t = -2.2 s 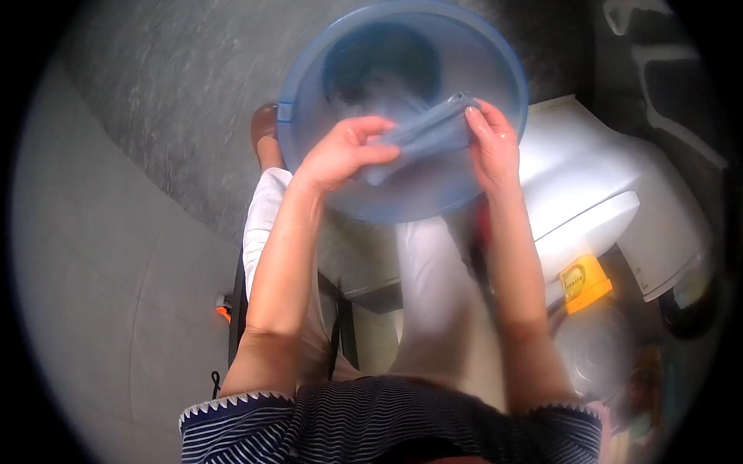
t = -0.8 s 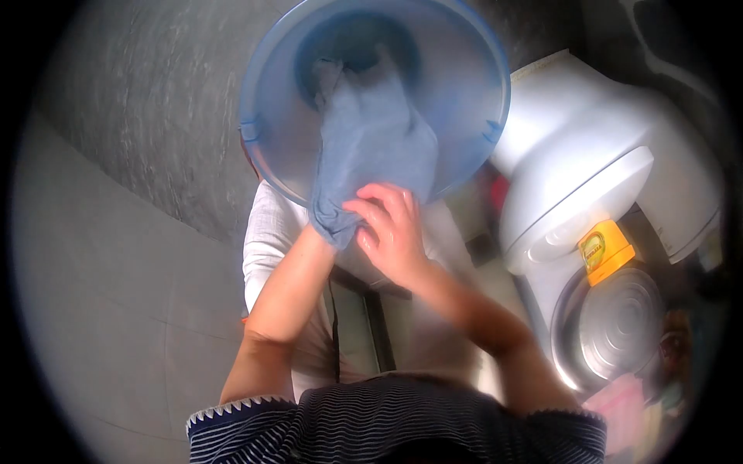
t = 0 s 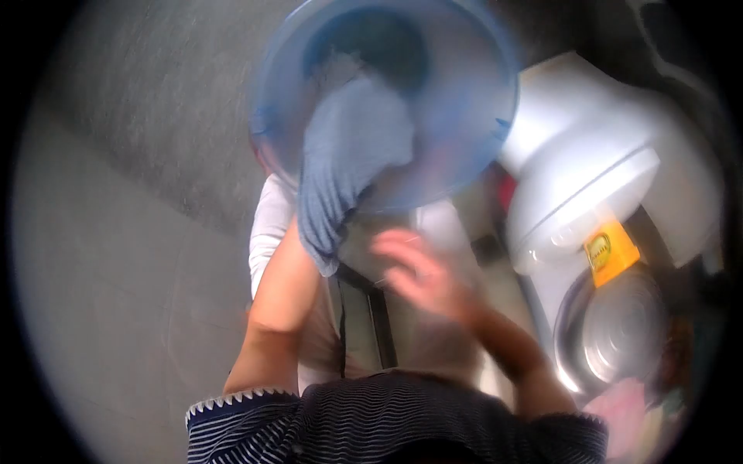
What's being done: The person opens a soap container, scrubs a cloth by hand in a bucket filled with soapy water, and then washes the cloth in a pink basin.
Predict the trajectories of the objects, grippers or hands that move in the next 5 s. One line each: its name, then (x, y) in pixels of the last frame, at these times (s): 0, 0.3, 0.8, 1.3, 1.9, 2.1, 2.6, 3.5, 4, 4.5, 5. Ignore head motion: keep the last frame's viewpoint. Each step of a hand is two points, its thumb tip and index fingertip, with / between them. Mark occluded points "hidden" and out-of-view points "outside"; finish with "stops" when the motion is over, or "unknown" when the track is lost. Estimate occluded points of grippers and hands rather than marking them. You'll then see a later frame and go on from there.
light blue cloth: (352, 145) (384, 142) (382, 137) (387, 138) (373, 137) (363, 133) (328, 152) (352, 142) (402, 139) (404, 135) (397, 134)
yellow soap container with hinged lid: (611, 253) (611, 253) (614, 254) (616, 258) (625, 147) (505, 89) (398, 114) (469, 171) (589, 224) (614, 238) (629, 242)
left hand: (345, 131)/(356, 118) (375, 124)/(382, 107) (387, 125)/(392, 107) (387, 128)/(395, 110) (392, 98)/(409, 85) (366, 109)/(381, 91) (358, 125)/(359, 93) (399, 125)/(393, 88) (424, 132)/(437, 101) (408, 129)/(414, 108) (393, 123)/(401, 107)
right hand: (391, 273)/(381, 250) (633, 296)/(652, 292) (603, 274)/(630, 265) (615, 276)/(624, 277) (645, 199)/(655, 182) (564, 137)/(578, 110) (452, 138)/(460, 121) (640, 254)/(631, 217) (647, 290)/(648, 265) (643, 282)/(646, 270) (642, 264)/(642, 256)

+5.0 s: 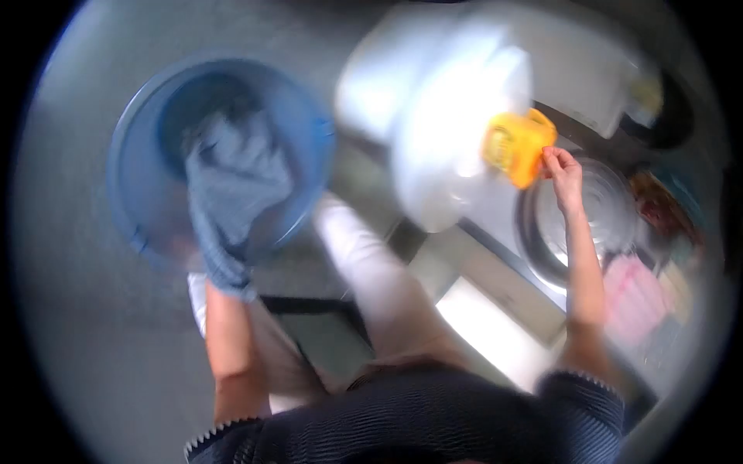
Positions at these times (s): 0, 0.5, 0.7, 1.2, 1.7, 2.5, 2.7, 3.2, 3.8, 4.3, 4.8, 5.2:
light blue cloth: (234, 186) (229, 192) (220, 197) (228, 196) (205, 217) (202, 210) (196, 212) (236, 211) (244, 164) (258, 151) (215, 228) (209, 210)
left hand: (223, 181)/(230, 161) (206, 175)/(219, 155) (210, 170)/(224, 151) (216, 176)/(232, 156) (199, 193)/(218, 171) (181, 199)/(197, 175) (182, 201)/(198, 177) (237, 188)/(250, 169) (286, 198)/(266, 168) (230, 180)/(230, 167) (219, 199)/(228, 184) (194, 189)/(206, 179)
right hand: (552, 157)/(549, 150) (523, 135)/(519, 126) (543, 147)/(539, 143) (334, 187)/(331, 180) (209, 186)/(221, 190) (223, 273)/(244, 263) (223, 280)/(240, 272) (212, 200)/(246, 186) (294, 105)/(278, 106) (315, 155)/(274, 134) (197, 231)/(214, 230) (195, 224)/(192, 187)

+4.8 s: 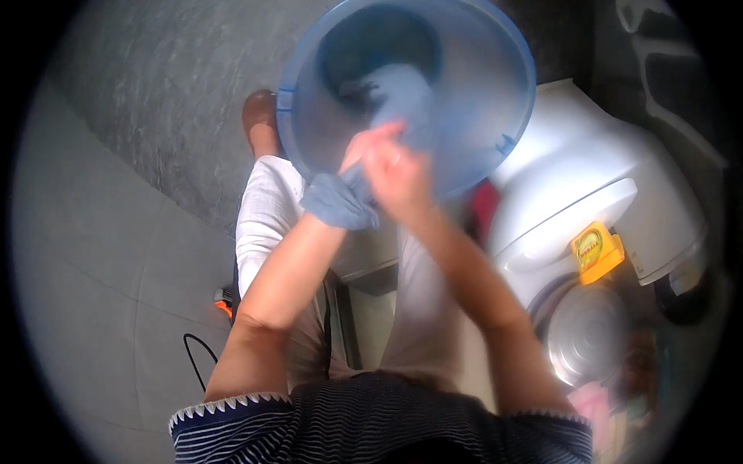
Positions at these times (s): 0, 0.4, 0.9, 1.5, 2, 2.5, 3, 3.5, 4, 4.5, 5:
light blue cloth: (371, 157) (373, 135) (407, 160) (386, 106) (388, 98) (386, 138) (425, 111) (407, 98) (401, 98) (399, 130) (382, 106)
left hand: (388, 132)/(401, 126) (366, 103)/(392, 105) (397, 122)/(416, 122) (327, 71)/(383, 70) (370, 86)/(384, 93) (408, 100)/(425, 101) (364, 135)/(364, 136) (375, 83)/(380, 71) (355, 98)/(375, 91) (384, 82)/(395, 90) (358, 83)/(370, 90)
right hand: (368, 147)/(382, 159) (353, 137)/(374, 101) (384, 60)/(379, 69) (451, 77)/(441, 49) (366, 107)/(368, 110) (427, 57)/(425, 65) (501, 99)/(488, 105) (440, 99)/(421, 72) (359, 102)/(367, 101) (391, 81)/(397, 90) (371, 116)/(367, 98)

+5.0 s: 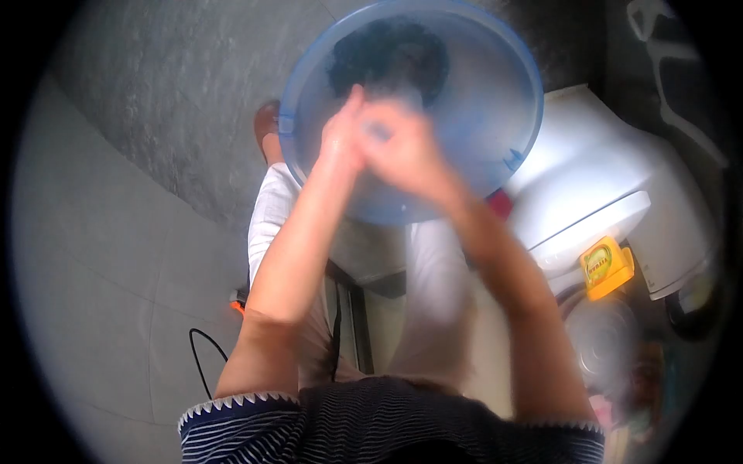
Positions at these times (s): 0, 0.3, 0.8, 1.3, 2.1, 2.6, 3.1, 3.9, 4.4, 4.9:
light blue cloth: (383, 122) (388, 120) (398, 158) (419, 115) (402, 109) (401, 108) (420, 126) (400, 103) (417, 109) (439, 130)
left hand: (361, 97)/(372, 103) (375, 112)/(384, 114) (387, 119)/(395, 133) (362, 98)/(392, 113) (415, 125)/(412, 120) (387, 97)/(400, 108) (384, 108)/(396, 115) (380, 92)/(416, 84) (439, 169)/(451, 124) (443, 132)/(458, 131)
right hand: (370, 134)/(365, 115) (372, 115)/(379, 117) (387, 109)/(393, 112) (420, 118)/(411, 104) (420, 122)/(424, 116) (402, 140)/(399, 125) (382, 145)/(390, 151) (417, 136)/(429, 118) (504, 214)/(523, 175) (604, 271)/(609, 262)

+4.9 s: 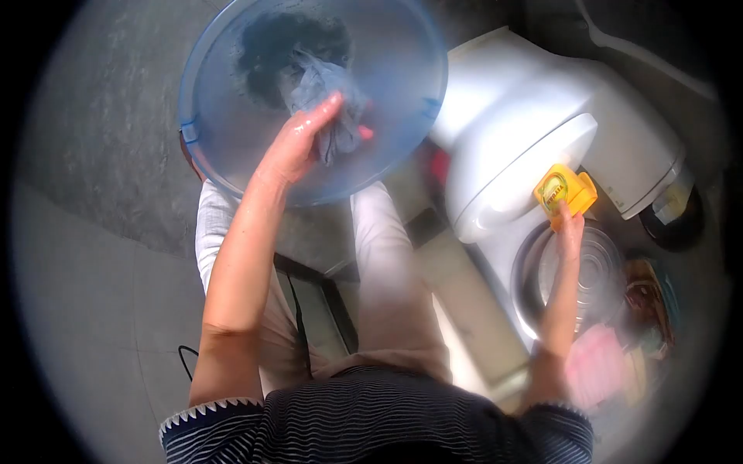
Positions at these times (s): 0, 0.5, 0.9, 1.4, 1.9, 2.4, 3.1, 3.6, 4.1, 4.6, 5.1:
light blue cloth: (331, 104) (336, 116) (332, 111) (297, 117) (297, 120) (303, 105) (302, 100) (314, 112) (294, 108) (307, 122) (302, 118)
left hand: (332, 104)/(355, 100) (292, 85)/(358, 90) (298, 93)/(344, 99) (336, 126)/(357, 126) (339, 152)/(344, 134) (309, 104)/(327, 116) (326, 135)/(324, 111) (322, 123)/(327, 114) (263, 85)/(289, 89) (282, 99)/(296, 97) (268, 80)/(287, 88)
right hand: (561, 205)/(565, 195) (599, 229)/(594, 223) (339, 121)/(338, 117) (333, 91)/(323, 85) (321, 106)/(314, 105) (332, 131)/(340, 121) (324, 124)/(325, 106) (328, 122)/(329, 98) (285, 103)/(284, 88) (291, 97)/(294, 103) (304, 110)/(316, 114)

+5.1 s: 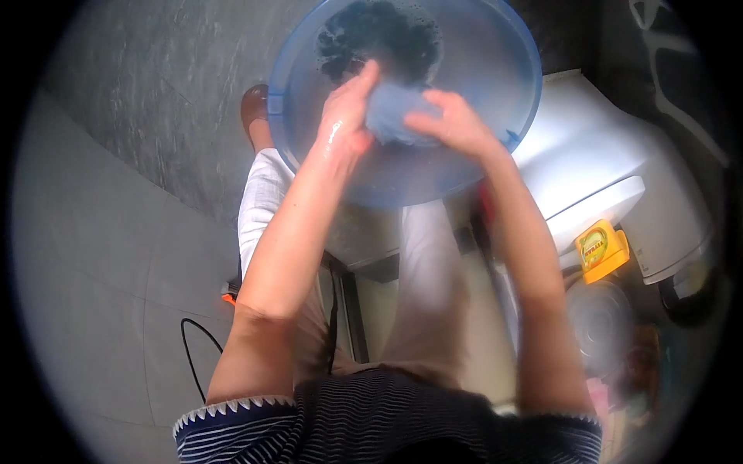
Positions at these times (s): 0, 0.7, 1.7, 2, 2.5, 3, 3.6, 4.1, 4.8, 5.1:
light blue cloth: (398, 114) (414, 96) (418, 96) (382, 97) (395, 132) (406, 106) (387, 94) (393, 108) (401, 126) (398, 120)
left hand: (372, 65)/(386, 78) (364, 78)/(384, 86) (400, 72)/(407, 72) (363, 59)/(381, 70) (369, 83)/(384, 90) (413, 125)/(401, 115) (341, 76)/(349, 71) (359, 91)/(374, 88) (385, 90)/(400, 99) (372, 79)/(379, 92)
right hand: (406, 107)/(412, 113) (360, 116)/(365, 112) (432, 116)/(426, 97) (403, 83)/(394, 68) (371, 74)/(379, 86) (392, 68)/(406, 81) (448, 93)/(434, 84) (347, 97)/(350, 98) (395, 62)/(397, 79) (420, 127)/(417, 124)

